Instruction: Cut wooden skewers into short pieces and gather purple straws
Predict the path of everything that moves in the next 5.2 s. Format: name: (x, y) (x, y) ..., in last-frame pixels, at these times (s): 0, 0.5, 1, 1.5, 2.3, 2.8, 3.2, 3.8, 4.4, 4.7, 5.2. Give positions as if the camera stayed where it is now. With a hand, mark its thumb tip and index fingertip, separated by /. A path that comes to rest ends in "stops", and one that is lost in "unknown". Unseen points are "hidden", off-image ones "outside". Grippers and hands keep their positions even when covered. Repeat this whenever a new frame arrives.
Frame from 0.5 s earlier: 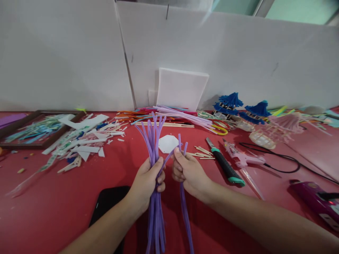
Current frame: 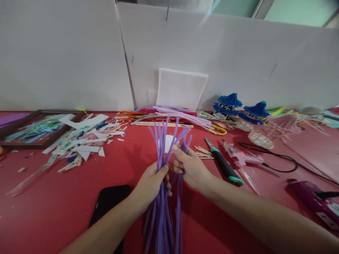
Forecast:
left hand: (171, 164)/(169, 171) (167, 160)/(167, 166) (169, 161)/(171, 162) (168, 161)/(170, 172) (176, 169)/(177, 172) (178, 172)/(178, 172) (178, 171)/(178, 173) (177, 172)/(175, 177) (180, 174)/(181, 169) (182, 173)/(177, 181) (171, 162)/(170, 168)
right hand: (174, 146)/(178, 152) (175, 145)/(175, 151) (175, 145)/(175, 154) (176, 144)/(180, 156) (175, 147)/(180, 157) (175, 147)/(178, 155) (177, 154)/(180, 154) (174, 150)/(177, 153) (167, 158)/(165, 164) (169, 150)/(168, 162) (167, 154)/(164, 162)

